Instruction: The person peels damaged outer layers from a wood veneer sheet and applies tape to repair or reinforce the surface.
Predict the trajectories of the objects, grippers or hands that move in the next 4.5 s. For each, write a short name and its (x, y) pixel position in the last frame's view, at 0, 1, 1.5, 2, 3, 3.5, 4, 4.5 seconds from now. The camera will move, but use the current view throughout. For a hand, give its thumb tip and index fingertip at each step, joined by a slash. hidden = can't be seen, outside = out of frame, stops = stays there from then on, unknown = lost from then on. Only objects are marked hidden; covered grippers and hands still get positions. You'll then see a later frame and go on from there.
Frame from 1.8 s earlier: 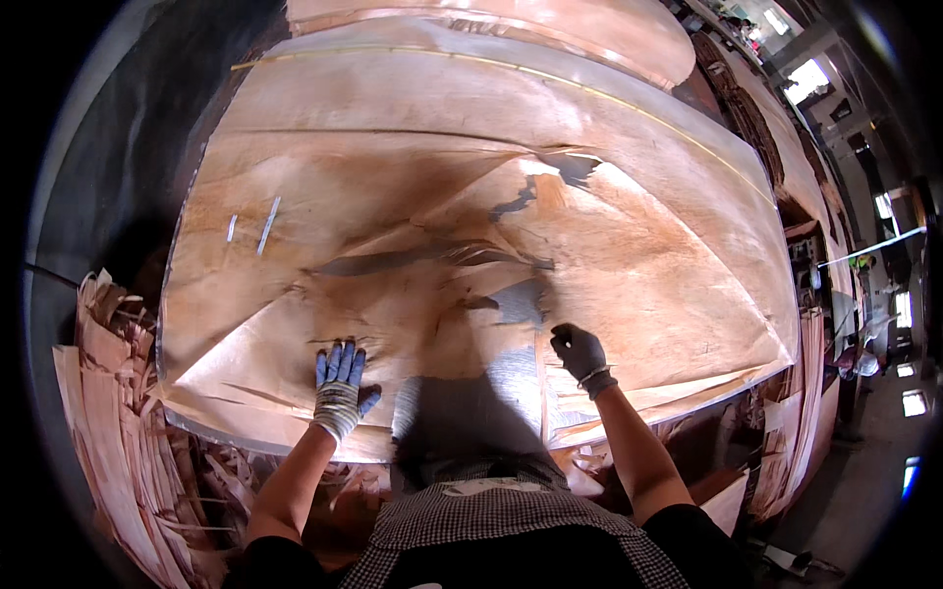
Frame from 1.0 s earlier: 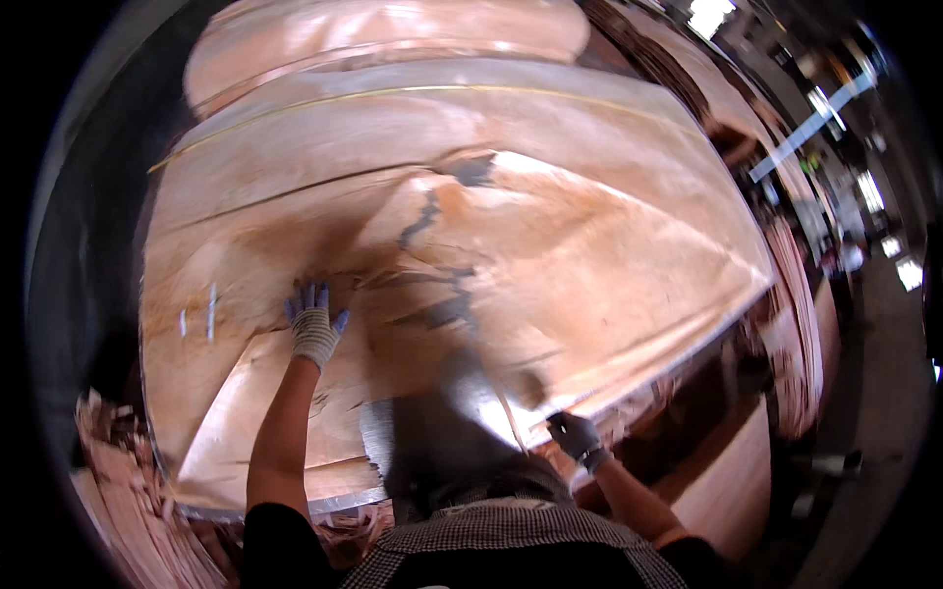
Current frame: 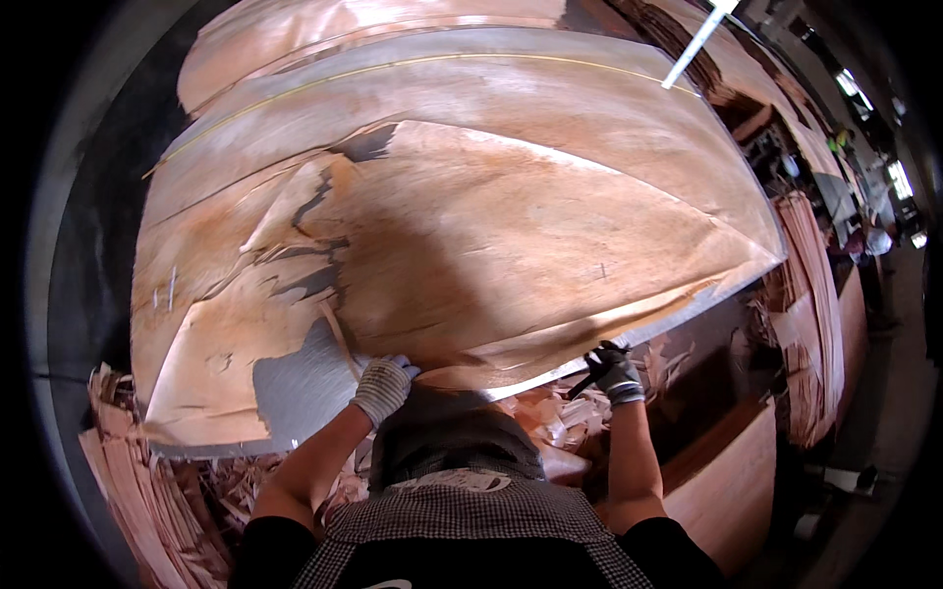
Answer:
large torn wood veneer sheet: (368, 250) (366, 249) (380, 248) (375, 242) (321, 261) stops
small black knife: (588, 378) (626, 376) (603, 386) (630, 352) (379, 251) (324, 159) (266, 281) (235, 398)
left hand: (406, 382)/(413, 372) (410, 355)/(411, 350) (418, 344)/(400, 304) (422, 340)/(403, 299) (218, 404)/(194, 392) (238, 326)/(222, 302) (220, 340)/(209, 320) (165, 495)/(155, 483)
right hand: (597, 357)/(597, 345) (631, 348)/(628, 334) (607, 359)/(603, 348) (626, 354)/(625, 346) (384, 253)/(374, 243) (294, 167)/(289, 150) (265, 202)/(259, 196) (226, 402)/(223, 387)

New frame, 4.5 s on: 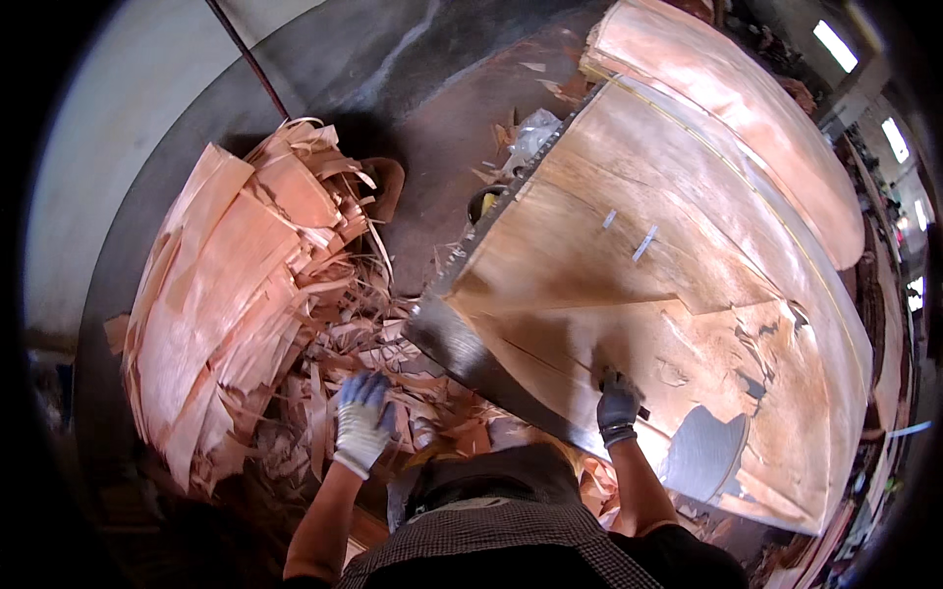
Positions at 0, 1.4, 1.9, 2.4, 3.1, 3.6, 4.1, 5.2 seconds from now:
large torn wood veneer sheet: (707, 331) (705, 332) (706, 331) (713, 322) (739, 265) (730, 310) stops
small black knife: (637, 406) hidden hidden hidden hidden hidden hidden (483, 408)
left hand: (391, 408)/(386, 381) (492, 209)/(511, 214) (516, 179)/(531, 187) (590, 160)/(606, 162) (642, 201)/(661, 202) (636, 199)/(658, 198) (620, 212)/(643, 216) (638, 255)/(663, 257)
right hand: (612, 396)/(612, 377) (475, 373)/(470, 389) (547, 252)/(564, 268) (517, 332)/(510, 351) (516, 340)/(526, 349) (483, 349)/(482, 358) (547, 363)/(541, 403) (524, 431)/(527, 435)

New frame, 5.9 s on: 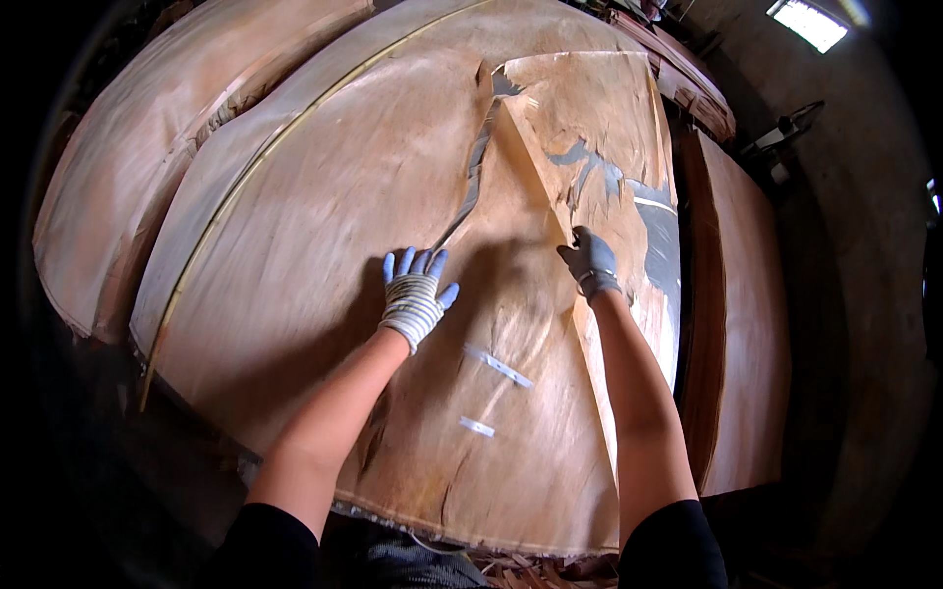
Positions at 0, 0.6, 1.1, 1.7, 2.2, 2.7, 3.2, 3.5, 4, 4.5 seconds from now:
large torn wood veneer sheet: (560, 199) (542, 183) (541, 182) (528, 200) (562, 207) (568, 209) (562, 216) (553, 227) stops
small black knife: hidden hidden hidden (507, 289) (563, 489) (572, 487) (571, 476) (584, 462) (539, 487) hidden
left hand: (450, 288)/(440, 254) (454, 268)/(455, 245) (449, 269)/(450, 257) (440, 241)/(442, 223) (486, 221)/(466, 212) (479, 196)/(473, 204) (465, 202)/(453, 193) (450, 233)/(446, 203) (316, 490)/(328, 485) (353, 477)/(352, 483)
right hand: (563, 251)/(577, 234) (548, 190)/(556, 185) (540, 200)/(549, 195) (504, 287)/(503, 273) (558, 487)/(559, 478) (569, 484)/(571, 475) (571, 473)/(572, 461) (582, 465)/(585, 447) (539, 490)/(536, 473) (516, 529)/(518, 515)

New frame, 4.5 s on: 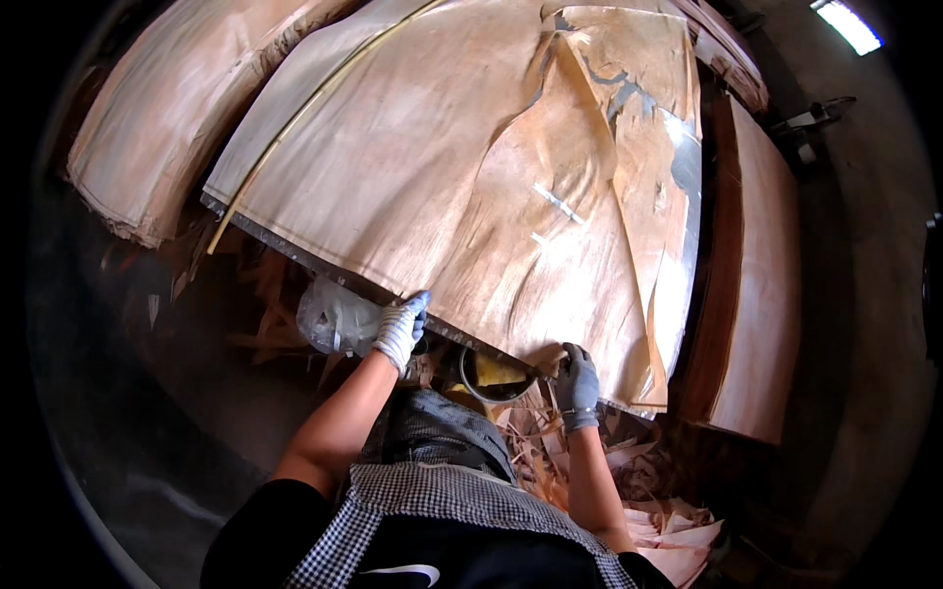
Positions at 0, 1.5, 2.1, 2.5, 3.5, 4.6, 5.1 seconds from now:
small black knife: hidden (419, 403) (467, 428) (496, 428) (568, 425) (567, 245) (503, 164)
long white tape strip: hidden (395, 362) (446, 351) (451, 355) (465, 366) (543, 293) (523, 270)
left hand: (429, 292)/(426, 301) (398, 371)/(401, 369) (449, 405)/(461, 387) (467, 376)/(475, 363) (533, 423)/(533, 415) (516, 225)/(511, 196) (463, 187)/(458, 156)
right hand: (566, 360)/(568, 347) (412, 399)/(412, 376) (457, 393)/(453, 392) (501, 388)/(508, 384) (557, 420)/(563, 417) (545, 213)/(542, 218) (496, 165)/(493, 173)

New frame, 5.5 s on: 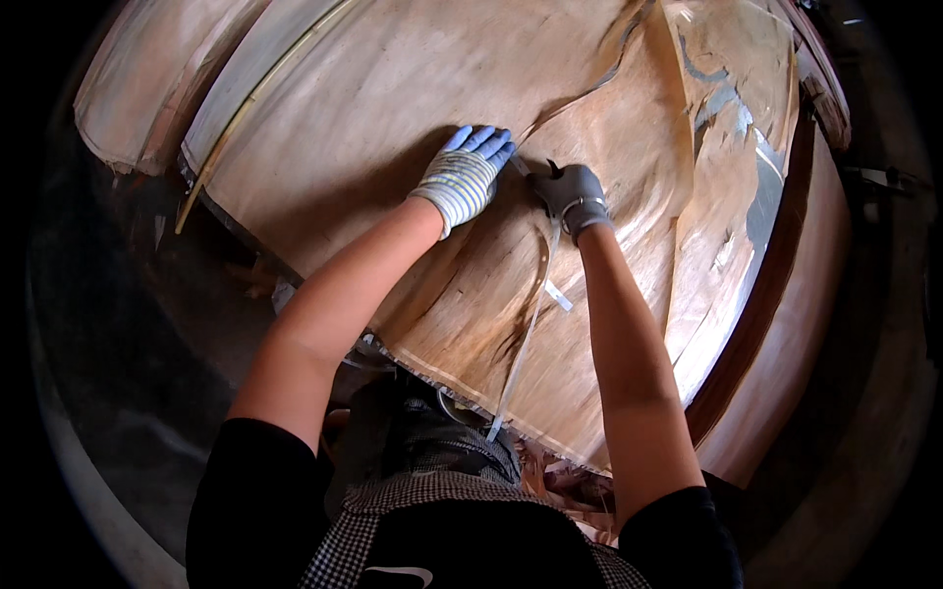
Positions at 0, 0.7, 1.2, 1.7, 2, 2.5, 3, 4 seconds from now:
large torn wood veneer sheet: (678, 118) (678, 118) (678, 118) (678, 118) (678, 118) (678, 118) (678, 118) (677, 93)
small black knife: (553, 172) (619, 494) (660, 543) (730, 488) (765, 453) (802, 371) (798, 287) (683, 28)
long white tape strip: (530, 317) (597, 444) (644, 493) (699, 493) (732, 425) (782, 367) (823, 234) outside
left hand: (490, 169)/(508, 145) (433, 251)/(436, 219) (659, 427)/(679, 408) (691, 382)/(691, 358) (706, 359)/(705, 337) (684, 350)/(685, 329) (709, 291)/(700, 277) (667, 88)/(647, 69)
right hand: (530, 165)/(551, 181) (651, 472)/(650, 471) (673, 536)/(671, 534) (741, 477)/(740, 476) (777, 431)/(773, 431) (809, 349)/(808, 347) (853, 187)/(852, 186) outside

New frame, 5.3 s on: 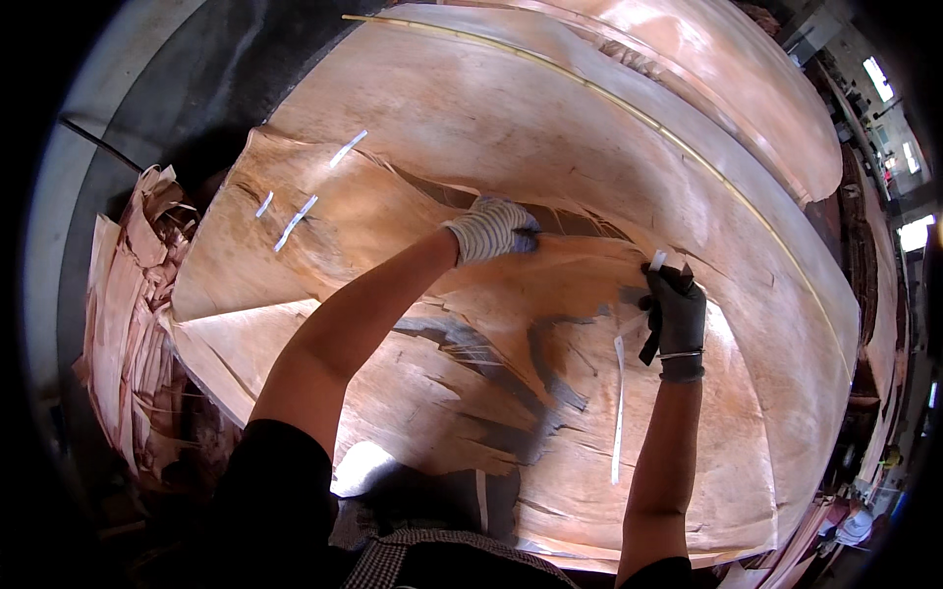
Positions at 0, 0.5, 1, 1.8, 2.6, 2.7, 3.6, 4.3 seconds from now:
small black knife: (654, 336) (639, 350) (629, 338) (705, 375) (575, 255) (573, 260) (499, 221) (521, 311)
long white tape strip: (619, 390) (611, 383) (611, 386) (704, 351) (573, 330) (576, 331) (509, 278) hidden
left hand: (535, 248)/(530, 234) (535, 252)/(533, 239) (487, 243)/(490, 199) (532, 247)/(532, 205) (546, 267)/(557, 241) (544, 270)/(557, 247) (472, 236)/(482, 213) (473, 246)/(485, 226)
right hand: (654, 272)/(649, 270) (632, 289)/(632, 291) (620, 291)/(619, 295) (726, 328)/(732, 315) (559, 254)/(575, 262) (558, 256)/(572, 264) (487, 217)/(502, 236) (516, 320)/(513, 308)

